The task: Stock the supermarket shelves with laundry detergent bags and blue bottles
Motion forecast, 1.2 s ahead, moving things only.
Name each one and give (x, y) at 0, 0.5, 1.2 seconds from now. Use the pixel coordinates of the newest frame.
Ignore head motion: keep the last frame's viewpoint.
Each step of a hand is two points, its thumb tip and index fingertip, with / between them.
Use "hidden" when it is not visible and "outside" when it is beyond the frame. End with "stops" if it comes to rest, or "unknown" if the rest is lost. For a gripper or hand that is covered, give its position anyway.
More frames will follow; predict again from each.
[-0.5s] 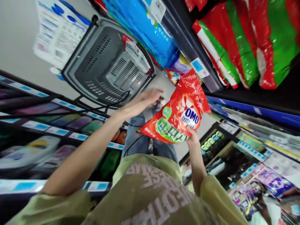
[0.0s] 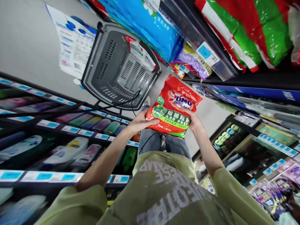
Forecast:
red OMO detergent bag: (174, 109) (182, 109) (177, 134)
left hand: (160, 121)/(158, 111) (160, 138)/(162, 123) (164, 142)/(164, 130)

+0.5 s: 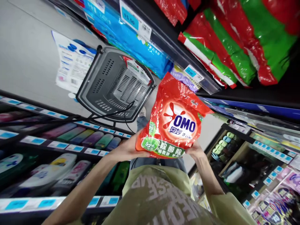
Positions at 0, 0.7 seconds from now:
red OMO detergent bag: (173, 122) (170, 147)
left hand: (152, 153)/(155, 137) (156, 156)/(157, 143)

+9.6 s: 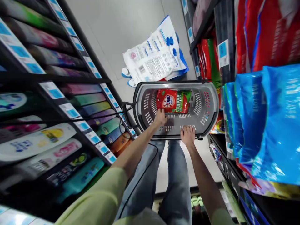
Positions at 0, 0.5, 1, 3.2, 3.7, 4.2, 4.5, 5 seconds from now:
left hand: (167, 116)/(165, 111) (163, 100)/(160, 98) (167, 103)/(167, 105) unknown

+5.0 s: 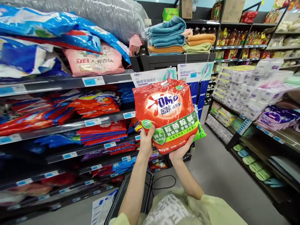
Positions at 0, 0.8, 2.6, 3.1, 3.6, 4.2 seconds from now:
red OMO detergent bag: (166, 116) (167, 153) (176, 153) (164, 144) (141, 121) (158, 113)
left hand: (154, 126)/(153, 122) (157, 157)/(163, 153) unknown
right hand: (194, 136)/(183, 125) (166, 140)/(173, 148) (178, 135)/(181, 144) (183, 134)/(184, 129) (162, 148)/(159, 138) (175, 144)/(174, 133)

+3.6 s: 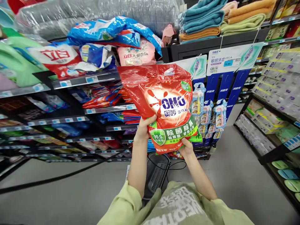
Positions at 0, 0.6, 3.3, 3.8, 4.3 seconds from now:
red OMO detergent bag: (165, 109) (181, 104) (179, 163) (186, 173) (184, 183)
left hand: (157, 115)/(155, 107) (157, 106)/(164, 101) unknown
right hand: (180, 138)/(178, 129) (194, 137)/(195, 127) (190, 182)/(189, 168) (192, 173)/(191, 170) (192, 180)/(192, 183)

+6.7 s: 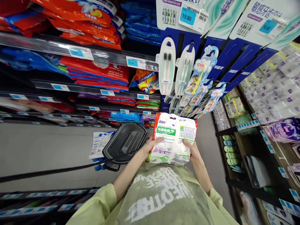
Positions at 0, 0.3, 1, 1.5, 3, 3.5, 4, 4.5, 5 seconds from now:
red OMO detergent bag: (172, 139) (174, 137) (175, 140) (172, 141) (151, 140) (147, 148) (153, 144) (150, 133) (162, 133)
left hand: (163, 139)/(164, 136) (166, 137)/(164, 131) (166, 137)/(164, 131) (164, 138)/(159, 130) unknown
right hand: (182, 140)/(182, 136) (181, 145)/(181, 138) (188, 140)/(187, 139) (186, 140)/(185, 137) (174, 137)/(160, 137) (161, 145)/(157, 145) (162, 142)/(160, 140) (186, 129)/(176, 132) (174, 134)/(172, 125)

